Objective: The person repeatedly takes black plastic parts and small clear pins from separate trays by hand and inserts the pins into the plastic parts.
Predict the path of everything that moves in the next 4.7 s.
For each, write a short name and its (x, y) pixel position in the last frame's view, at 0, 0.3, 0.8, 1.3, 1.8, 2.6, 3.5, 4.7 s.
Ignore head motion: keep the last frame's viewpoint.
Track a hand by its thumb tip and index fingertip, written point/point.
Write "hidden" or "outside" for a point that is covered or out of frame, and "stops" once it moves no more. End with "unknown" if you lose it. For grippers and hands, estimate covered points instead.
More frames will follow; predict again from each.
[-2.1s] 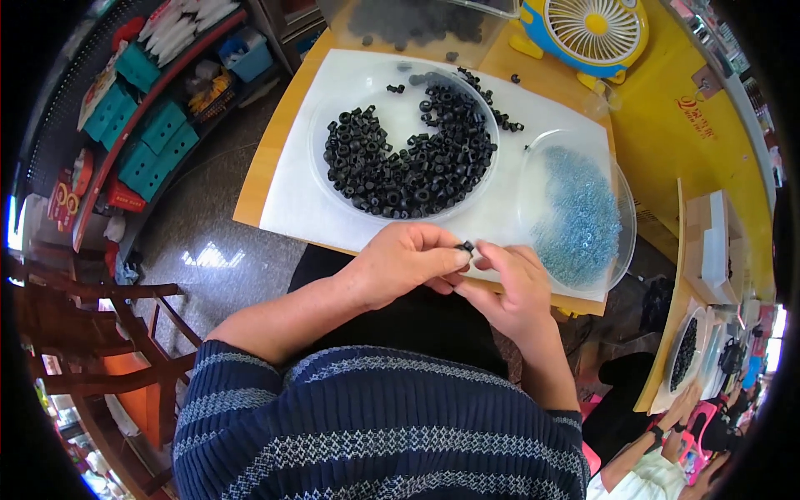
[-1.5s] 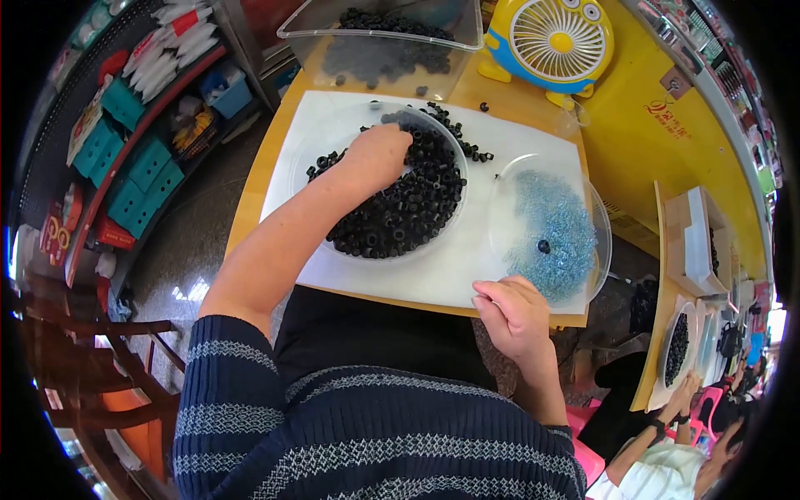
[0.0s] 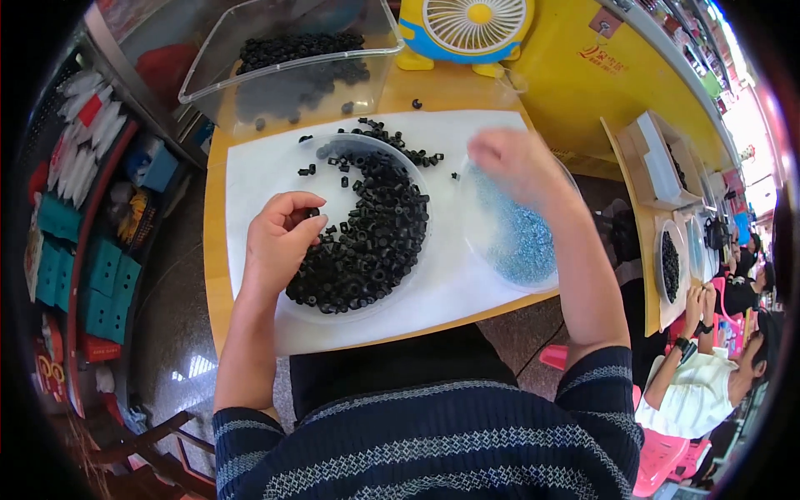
black plastic ring: (312, 212) (306, 200) (362, 238) (375, 256) (379, 260) (386, 266) (304, 250) (320, 251)
left hand: (323, 216)/(324, 201) (316, 207)/(319, 189) (358, 236)/(368, 218) (366, 251)/(373, 235) unknown
right hand: (479, 152)/(481, 142) (517, 229)/(511, 217) (494, 229)/(491, 223) (492, 226)/(492, 221) (504, 226)/(502, 220) (405, 259)/(398, 251) (398, 268)/(394, 260) (364, 223)/(364, 217)

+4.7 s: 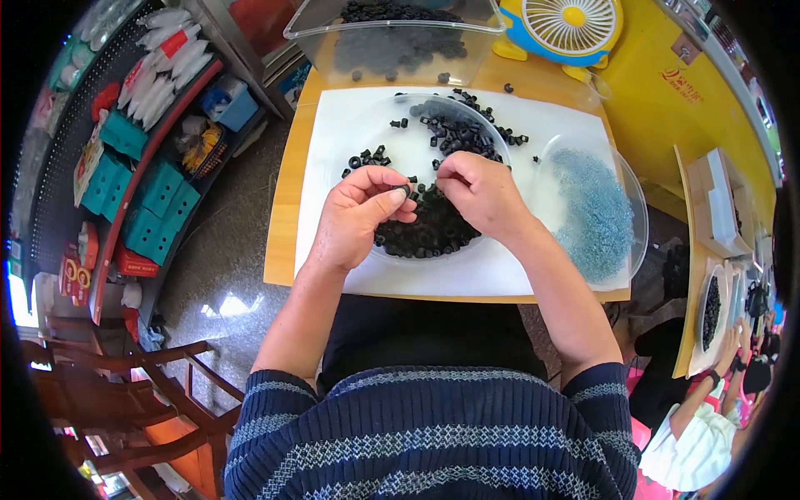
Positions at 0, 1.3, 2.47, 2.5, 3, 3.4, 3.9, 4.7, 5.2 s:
black plastic ring: (402, 191) (484, 267) (488, 269) (488, 269) (491, 273) (494, 274) (505, 275) (503, 273) (505, 280)
small black plastic cap: hidden (495, 257) hidden hidden (499, 265) (500, 265) (505, 264) (503, 267) (507, 275)
left hand: (400, 189)/(402, 177) (488, 272)/(485, 236) (496, 272)/(492, 240) (496, 272)/(491, 240) (494, 274)/(491, 243) (497, 273)/(494, 242) (504, 265)/(495, 234) (504, 270)/(507, 271) (509, 282)/(508, 280)
right hand: (448, 178)/(449, 172) (504, 260)/(500, 248) (504, 265)/(496, 258) (506, 265)/(497, 257) (511, 263)/(500, 259) (511, 264)/(502, 259) (501, 280)/(512, 253) (499, 283)/(507, 255) (503, 285)/(510, 259)

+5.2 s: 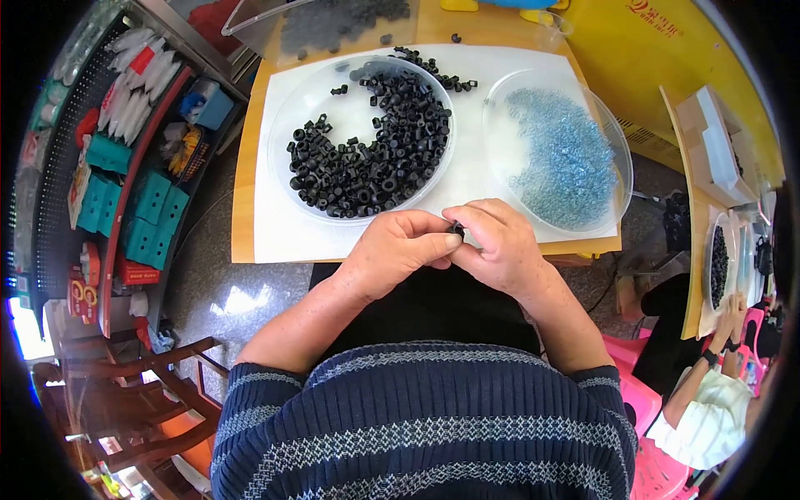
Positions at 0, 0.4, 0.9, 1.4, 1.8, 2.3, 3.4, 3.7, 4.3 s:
black plastic ring: (456, 232) (449, 227) (447, 232) (449, 238) (455, 252) (406, 221) hidden hidden hidden
left hand: (458, 234)/(462, 232) (452, 229)/(453, 232) (450, 233)/(453, 236) (455, 251)/(450, 240) (467, 282)/(452, 254) (412, 223)/(410, 229) (354, 110)/(359, 104) (372, 120)/(373, 112) (351, 152)/(358, 144)
right hand: (457, 238)/(457, 208) (453, 239)/(452, 209) (450, 241)/(454, 215) (448, 243)/(466, 226) (448, 259)/(477, 249) (456, 245)/(462, 218) (537, 132)/(528, 121) (551, 145)/(541, 135) (531, 147)/(525, 144)

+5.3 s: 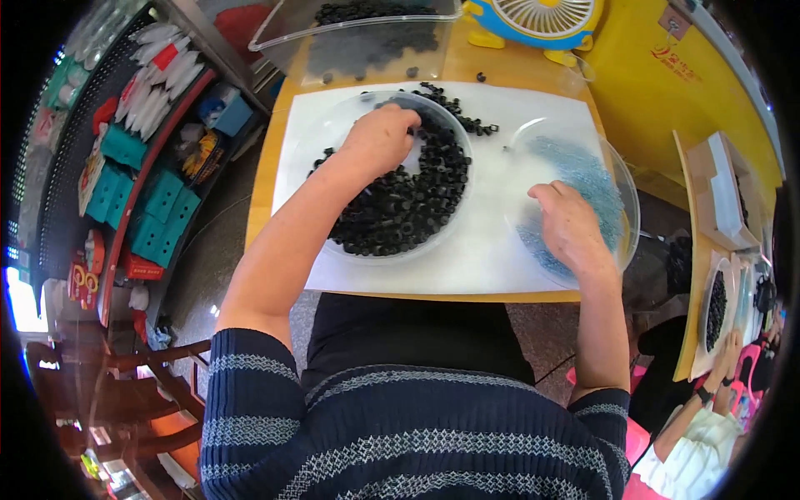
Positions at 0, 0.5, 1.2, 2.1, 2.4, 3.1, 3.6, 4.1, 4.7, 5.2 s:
black plastic ring: hidden (368, 169) (433, 231) (454, 270) (422, 279) (355, 238) (394, 257) (438, 273) (447, 275) (445, 284)
small clear pin: hidden hidden (505, 218) (455, 263) hidden hidden hidden hidden hidden hidden
small black plastic cap: hidden hidden hidden hidden hidden hidden (410, 239) (442, 270) (450, 271) (449, 277)
left hand: (407, 131)/(415, 121) (372, 170)/(380, 156) (428, 226)/(437, 210) (451, 263)/(461, 248) (415, 274)/(430, 253) (356, 241)/(361, 225) (399, 263)/(396, 227) (437, 279)/(434, 238) (444, 276)/(437, 236) (440, 268)/(450, 272)
right hand: (555, 208)/(543, 195) (555, 194)/(549, 186) (514, 223)/(516, 215) (471, 262)/(475, 252) (472, 218)/(476, 211) (407, 156)/(405, 148) (421, 240)/(414, 226) (458, 270)/(448, 260) (451, 283)/(451, 257) (448, 288)/(451, 260)

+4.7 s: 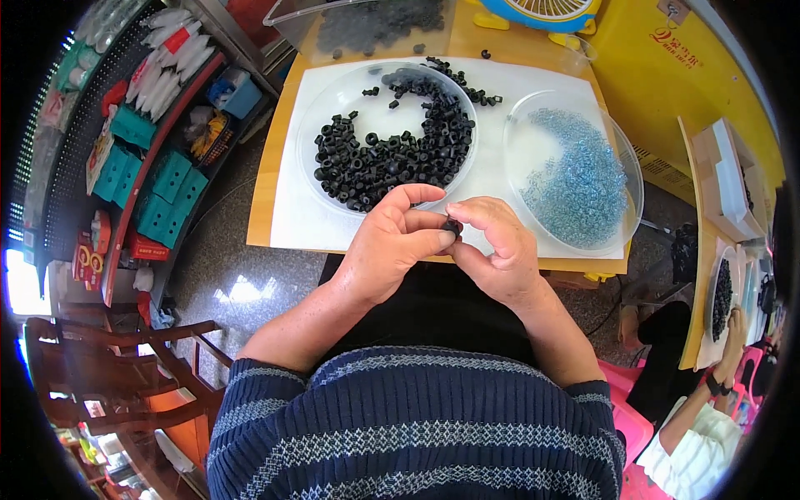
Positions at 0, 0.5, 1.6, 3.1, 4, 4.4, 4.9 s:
black plastic ring: (452, 229) (451, 238) (449, 247) hidden hidden hidden hidden
black plastic ring: hidden hidden hidden (371, 134) (436, 208) (385, 207) (358, 202)
small clear pin: hidden hidden hidden (545, 161) (438, 203) hidden hidden
left hand: (450, 228)/(443, 192) (445, 220)/(455, 227) (454, 249)/(462, 261) (372, 137)/(375, 125) (444, 213)/(434, 177) (397, 213)/(391, 202) (363, 204)/(354, 199)
right hand: (457, 238)/(456, 207) (454, 243)/(456, 211) (451, 261)/(454, 236) (552, 162)/(552, 156) (449, 209)/(448, 194) (477, 180)/(470, 168) (421, 130)/(416, 127)

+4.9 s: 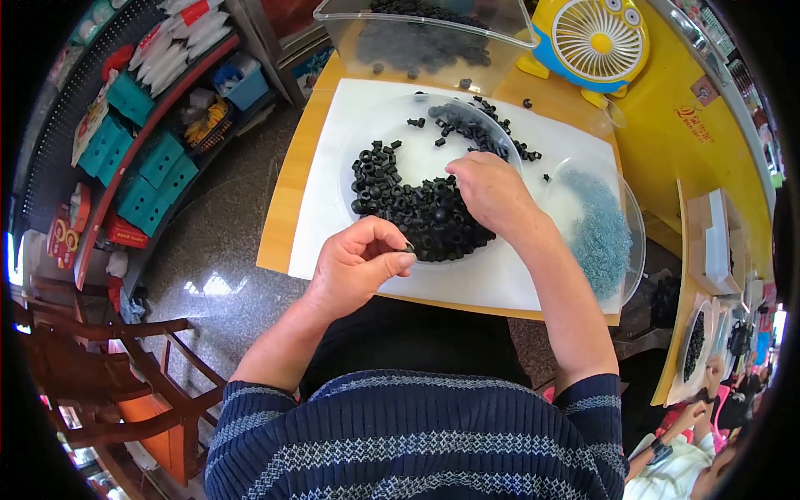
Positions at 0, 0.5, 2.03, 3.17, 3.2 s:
black plastic ring: (408, 249) (415, 246) (493, 297) stops
small black plastic cap: hidden (455, 174) (499, 284) stops
left hand: (412, 252)/(404, 245) (418, 250)/(418, 238) (497, 285)/(494, 257) (495, 288)/(498, 290) (495, 289)/(497, 291)
right hand: (467, 176)/(461, 171) (465, 180)/(464, 177) (508, 290)/(516, 270) (488, 300)/(501, 272) (488, 300)/(501, 271)

